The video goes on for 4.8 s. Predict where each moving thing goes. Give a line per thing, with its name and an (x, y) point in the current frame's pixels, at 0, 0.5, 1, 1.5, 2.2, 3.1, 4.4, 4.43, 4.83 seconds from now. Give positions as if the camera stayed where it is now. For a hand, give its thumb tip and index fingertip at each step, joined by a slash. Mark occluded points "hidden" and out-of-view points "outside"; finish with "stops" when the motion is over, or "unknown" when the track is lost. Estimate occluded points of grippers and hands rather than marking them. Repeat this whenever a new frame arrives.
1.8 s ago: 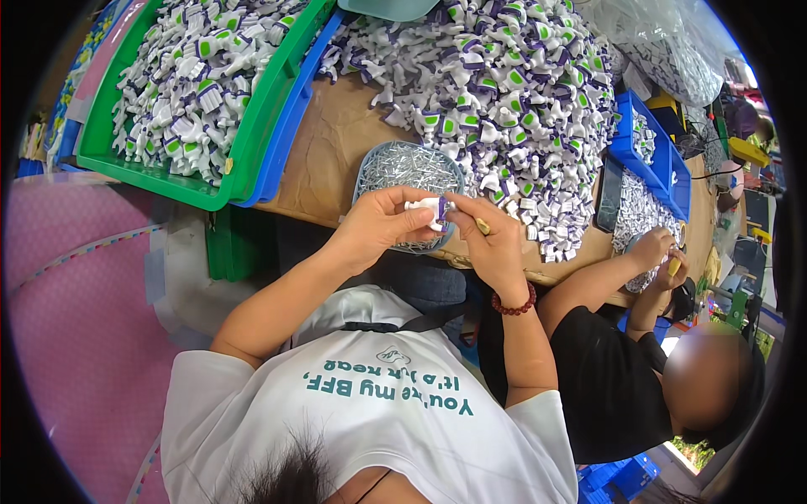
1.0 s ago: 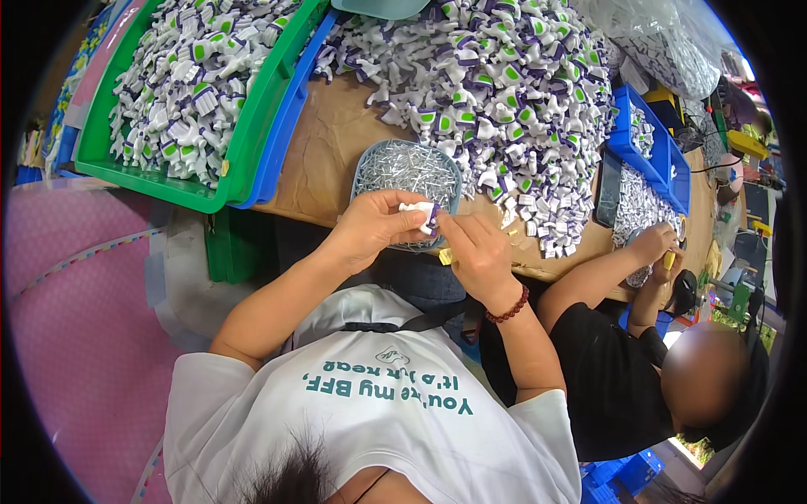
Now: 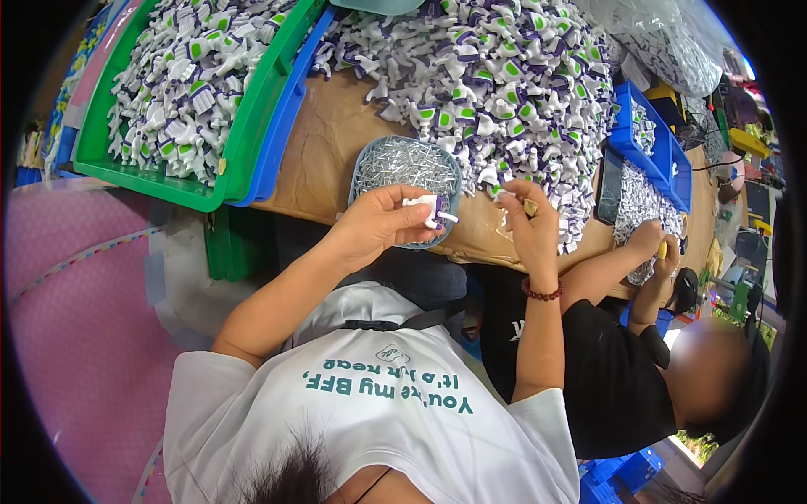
small yellow-handled tool: (530, 208) (497, 214) (497, 215) (487, 225) (483, 208) (461, 216) stops
white and purple toy body: (426, 210) (427, 210) (428, 209) (426, 222) (422, 215) (408, 201) hidden hidden hidden
small ribbed white plastic piece: (503, 197) (456, 202) (454, 204) (438, 221) (426, 209) hidden hidden hidden hidden
right hand: (503, 200)/(504, 193) (459, 206)/(461, 197) (459, 210)/(460, 203) (451, 224)/(451, 219) (465, 216)/(465, 190) (452, 234)/(453, 189) (455, 222)/(447, 199) (453, 223)/(445, 200) (455, 228)/(450, 211)

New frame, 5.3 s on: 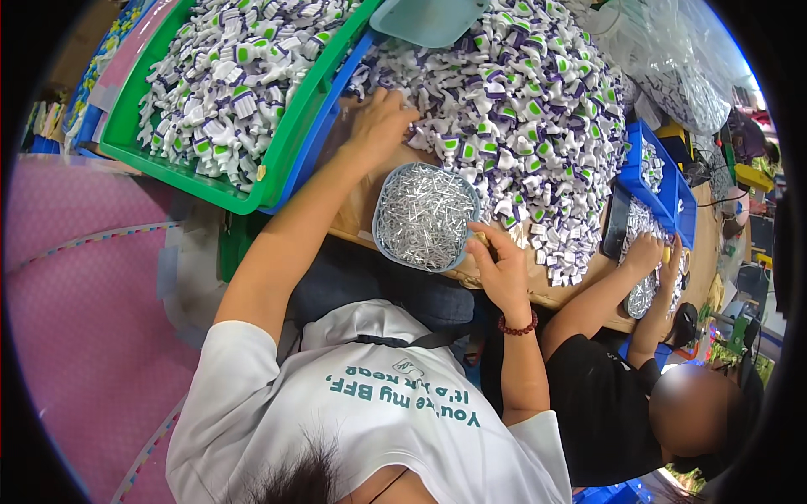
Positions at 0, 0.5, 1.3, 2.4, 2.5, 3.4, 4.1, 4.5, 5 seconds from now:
small yellow-handled tool: (482, 238) (457, 235) (481, 247) (493, 232) (495, 233) (509, 259) (538, 253) (534, 232) (537, 246)
white and purple toy body: hidden (401, 179) (436, 233) (429, 230) (429, 230) (449, 242) stops
left hand: (402, 131)/(412, 119) (397, 182)/(406, 178) (438, 239)/(444, 223) (428, 231)/(434, 220) (430, 232)/(435, 221) (444, 236)/(453, 236) (441, 241)/(447, 235) (446, 249)/(451, 242) (446, 241)/(452, 235)
right hand: (473, 246)/(473, 230) (467, 239)/(465, 232) (457, 244)/(458, 238) (489, 236)/(494, 220) (491, 238)/(495, 221) (471, 254)/(472, 245) (510, 248)/(509, 237) (538, 237)/(539, 229) (513, 239)/(510, 219)

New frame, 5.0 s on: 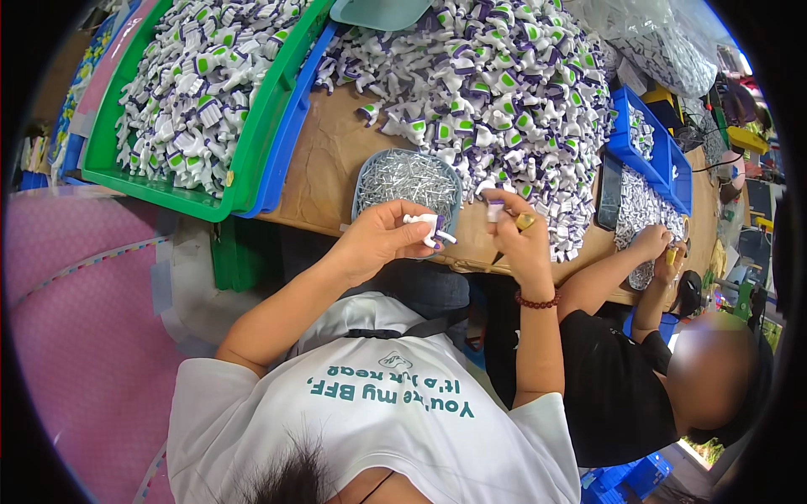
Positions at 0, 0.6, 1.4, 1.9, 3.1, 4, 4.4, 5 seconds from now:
small yellow-handled tool: (525, 222) (492, 229) (487, 239) (468, 237) (418, 267) (464, 224) (462, 231) (447, 223)
white and purple toy body: (426, 228) (421, 225) (422, 228) (421, 243) (409, 253) hidden hidden hidden
white and purple toy body: (368, 112) (368, 112) (368, 112) (368, 112) (368, 112) (368, 112) (368, 112) (350, 106)
small ribbed white plastic piece: (494, 210) (450, 210) (435, 227) hidden hidden hidden hidden hidden
left hand: (425, 226)/(432, 219) (419, 221)/(427, 216) (418, 223)/(424, 218) (423, 247)/(424, 242) (411, 250)/(416, 264) (347, 99)/(348, 79) (360, 117)/(356, 99) (355, 122)/(355, 102)
right hand: (498, 217)/(493, 196) (454, 220)/(455, 203) (447, 234)/(447, 224) (438, 238)/(439, 217) (413, 276)/(407, 238) (454, 231)/(445, 216) (453, 237)/(451, 223) (451, 226)/(452, 222)

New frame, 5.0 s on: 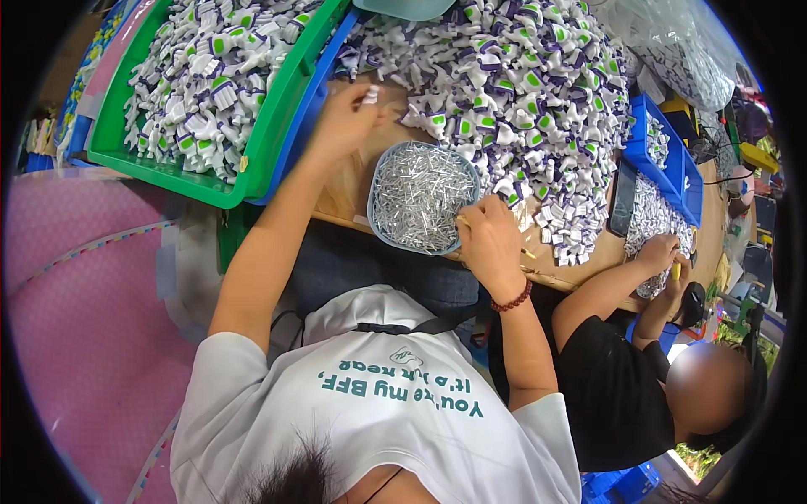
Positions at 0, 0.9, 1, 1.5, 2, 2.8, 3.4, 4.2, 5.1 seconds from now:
small yellow-handled tool: (463, 220) (501, 231) (494, 232) (483, 239) (509, 237) (504, 222) (505, 236) (492, 255) (537, 210)
white and purple toy body: (369, 96) (434, 217) (435, 215) (434, 216) (430, 217) (430, 215) (446, 229) (444, 236) (440, 238)
left hand: (374, 112)/(374, 92) (431, 215)/(441, 207) (429, 213)/(440, 205) (433, 219)/(441, 203) (431, 220)/(440, 206) (430, 215)/(439, 202) (443, 230)/(450, 222) (442, 234)/(448, 227) (442, 242)/(447, 232)
right hand: (467, 224)/(468, 219) (464, 220)/(465, 209) (460, 221)/(460, 209) (455, 227)/(456, 220) (479, 226)/(481, 217) (494, 219)/(496, 207) (474, 229)/(468, 230) (464, 250)/(464, 243) (543, 220)/(545, 212)

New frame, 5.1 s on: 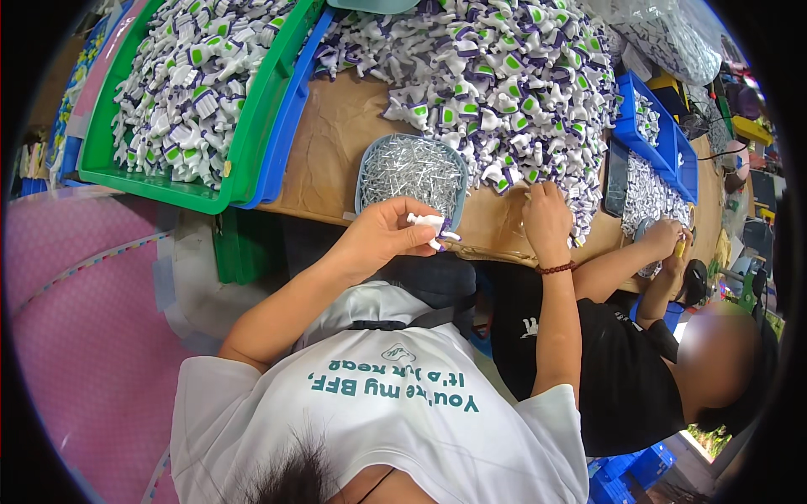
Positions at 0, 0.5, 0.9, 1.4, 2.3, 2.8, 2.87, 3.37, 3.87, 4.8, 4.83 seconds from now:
small yellow-handled tool: (528, 194) (502, 214) (499, 213) (504, 213) (492, 226) (474, 213) (474, 214) (428, 253) (421, 255) (468, 205) (466, 205)
white and purple toy body: (429, 228) (423, 210) (420, 210) (421, 207) (422, 223) (417, 220) (409, 210) (416, 230) (412, 245) hidden hidden
small ribbed white plastic piece: hidden (468, 200) (456, 195) (455, 198) (437, 222) (421, 216) (412, 206) hidden hidden hidden hidden
left hand: (431, 231)/(435, 221) (422, 211)/(428, 204) (420, 210)/(427, 203) (418, 206)/(425, 202) (426, 226)/(427, 215) (417, 221)/(423, 221) (408, 210)/(418, 216) (415, 207)/(427, 238) (406, 226)/(418, 255) (270, 28)/(317, 20) (296, 43)/(333, 36)
right hand: (535, 204)/(537, 196) (469, 204)/(468, 196) (457, 204)/(460, 181) (458, 207)/(462, 196) (452, 224)/(451, 217) (457, 219)/(457, 177) (460, 222)/(465, 172) (424, 268)/(423, 206) (418, 268)/(411, 225) (455, 215)/(447, 196) (454, 215)/(445, 198)

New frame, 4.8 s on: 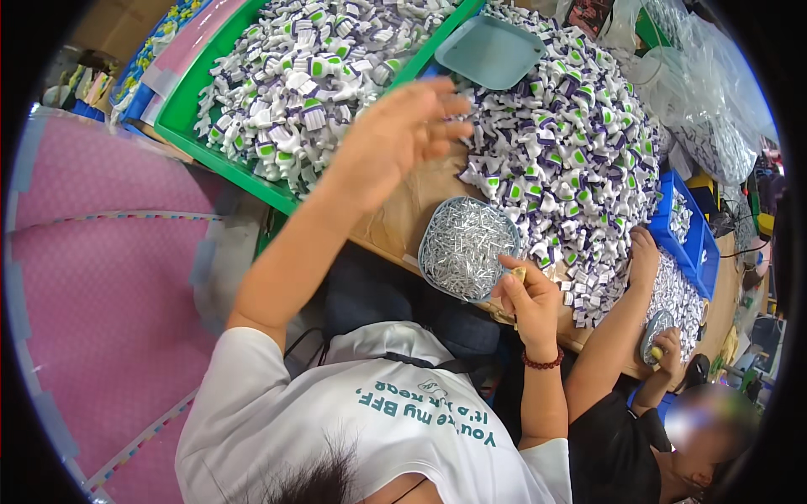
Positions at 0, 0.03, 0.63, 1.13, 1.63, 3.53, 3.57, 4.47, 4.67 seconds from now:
small yellow-handled tool: (518, 273) (516, 273) (517, 283) (496, 275) (505, 274) (522, 279) (527, 279) (524, 268) (515, 263)
white and purple toy body: hidden hidden hidden (433, 157) (458, 243) (473, 263) (473, 260) (468, 256) (471, 262)
left hand: (413, 81)/(445, 85) (429, 102)/(453, 103) (464, 176)/(472, 156) (443, 164)/(444, 151) (456, 246)/(463, 231) (475, 267)/(484, 253) (474, 264)/(484, 250) (467, 259)/(473, 249) (472, 264)/(477, 254)
right hand: (506, 280)/(501, 262) (504, 280)/(500, 263) (507, 289)/(506, 276) (496, 281)/(500, 273) (498, 275)/(502, 267) (497, 277)/(506, 263) (501, 277)/(508, 265) (523, 276)/(525, 266) (516, 272)/(519, 263)

